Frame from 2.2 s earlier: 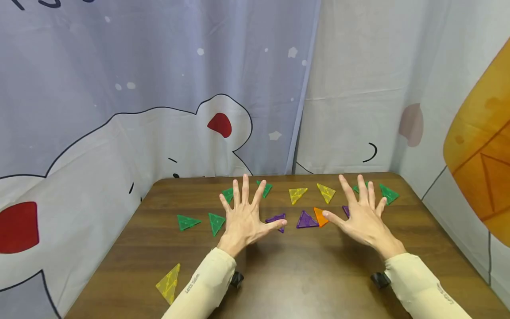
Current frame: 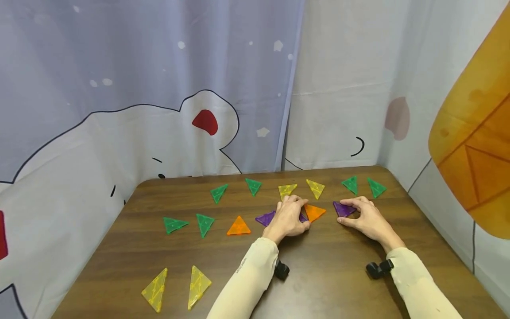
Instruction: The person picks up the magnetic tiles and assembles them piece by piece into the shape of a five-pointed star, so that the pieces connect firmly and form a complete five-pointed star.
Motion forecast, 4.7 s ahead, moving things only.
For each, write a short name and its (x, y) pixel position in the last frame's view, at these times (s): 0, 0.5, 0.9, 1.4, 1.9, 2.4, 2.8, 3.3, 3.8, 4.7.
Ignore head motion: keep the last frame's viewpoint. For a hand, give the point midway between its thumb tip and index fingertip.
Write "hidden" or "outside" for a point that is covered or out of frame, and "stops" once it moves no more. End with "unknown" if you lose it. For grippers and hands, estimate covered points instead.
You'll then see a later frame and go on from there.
purple triangle tile: (343, 209) (343, 210) (343, 211) (339, 217) (335, 217) (336, 217) (337, 217) (337, 217) (335, 217) (332, 219)
left hand: (305, 211) (308, 213) (312, 214) (314, 214) (318, 215) (318, 215) (313, 213) (293, 214) (292, 219) (299, 219)
right hand: (334, 210) (334, 210) (332, 211) (325, 216) (322, 216) (322, 216) (323, 215) (323, 215) (322, 214) (318, 216)

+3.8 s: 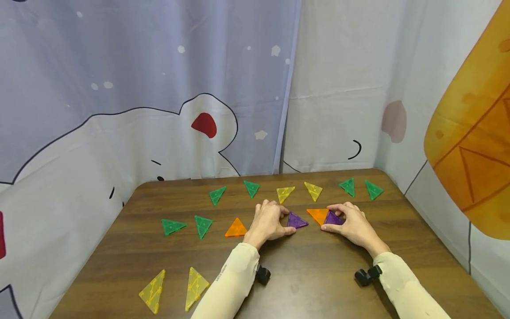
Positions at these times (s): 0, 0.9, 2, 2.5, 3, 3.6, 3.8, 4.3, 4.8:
purple triangle tile: (264, 221) (264, 221) hidden (266, 223) (266, 224) (268, 226) (270, 226) (276, 236) (290, 243)
left hand: (289, 221) (297, 220) (289, 218) (265, 222) (261, 226) (264, 224) (264, 223) (267, 232) (280, 239)

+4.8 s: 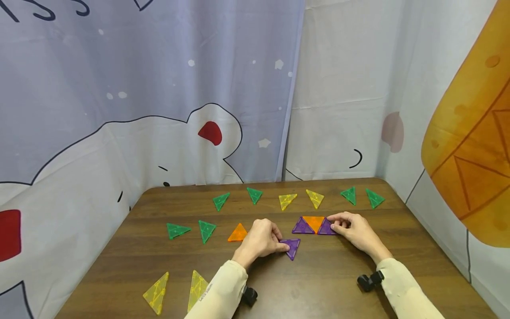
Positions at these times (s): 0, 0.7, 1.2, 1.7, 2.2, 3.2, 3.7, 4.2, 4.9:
purple triangle tile: (292, 247) (303, 250) (314, 250) (329, 245) (332, 240) stops
left hand: (282, 243) (295, 249) (306, 248) (320, 245) (325, 241) (308, 225) (275, 222) (250, 221) (240, 228)

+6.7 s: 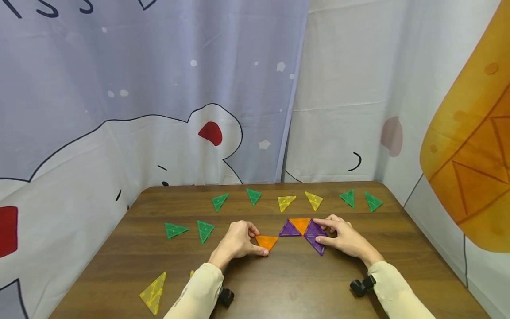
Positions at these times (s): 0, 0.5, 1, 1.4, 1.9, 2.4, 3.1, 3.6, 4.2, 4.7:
purple triangle tile: (313, 229) (311, 229) (305, 230) (305, 231) stops
purple triangle tile: (289, 230) (287, 229) (281, 230) (281, 231) stops
purple triangle tile: (318, 245) (315, 245) (309, 245) (309, 246) stops
orange triangle tile: (267, 242) (276, 243) (283, 242) (283, 245) (281, 250) (278, 246) stops
left hand: (260, 243) (271, 241) (277, 240) (278, 233) (277, 236) (276, 236) (276, 237) (278, 234) (303, 207) (327, 198)
right hand: (311, 228) (308, 228) (302, 230) (301, 231) (300, 234) (314, 218) (368, 198) stops

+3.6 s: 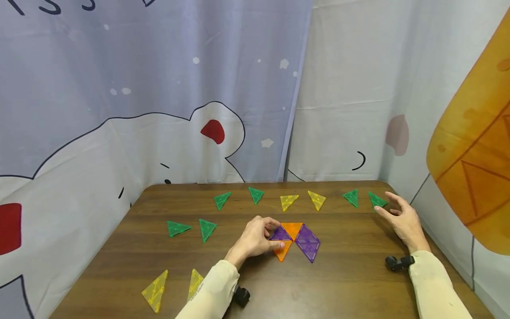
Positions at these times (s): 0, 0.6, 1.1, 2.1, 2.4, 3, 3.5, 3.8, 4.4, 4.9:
green triangle tile: (351, 198) (351, 198) (351, 198) (351, 198) (353, 197) (355, 199) (362, 205) stops
left hand: (280, 233) (306, 207) (330, 198) (347, 205) (349, 203) (352, 206) (355, 210) (355, 211) (353, 207) (323, 196)
right hand: (376, 199) (376, 200) (375, 200) (374, 202) (375, 204) (371, 207) (367, 209) (367, 208) (371, 203) (364, 193)

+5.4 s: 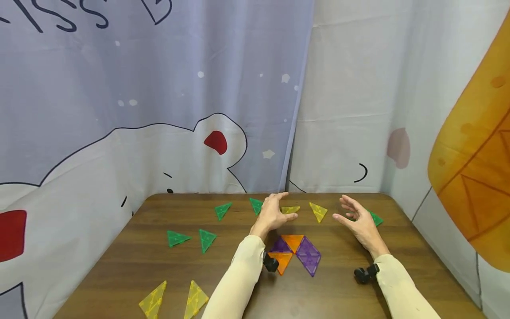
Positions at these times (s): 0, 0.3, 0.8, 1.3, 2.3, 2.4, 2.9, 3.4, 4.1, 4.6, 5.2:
small yellow triangle tile: (290, 210) (290, 210) (290, 210) (291, 213) (301, 216) stops
left hand: (290, 202) (286, 205) (286, 211) (286, 216) (293, 220) (293, 220) (294, 221) (293, 217) (257, 210) (234, 210) (225, 213)
right hand: (335, 204) (324, 205) (319, 210) (317, 216) (308, 219) (308, 219) (309, 219) (311, 214) (295, 207) (274, 207) (257, 206)

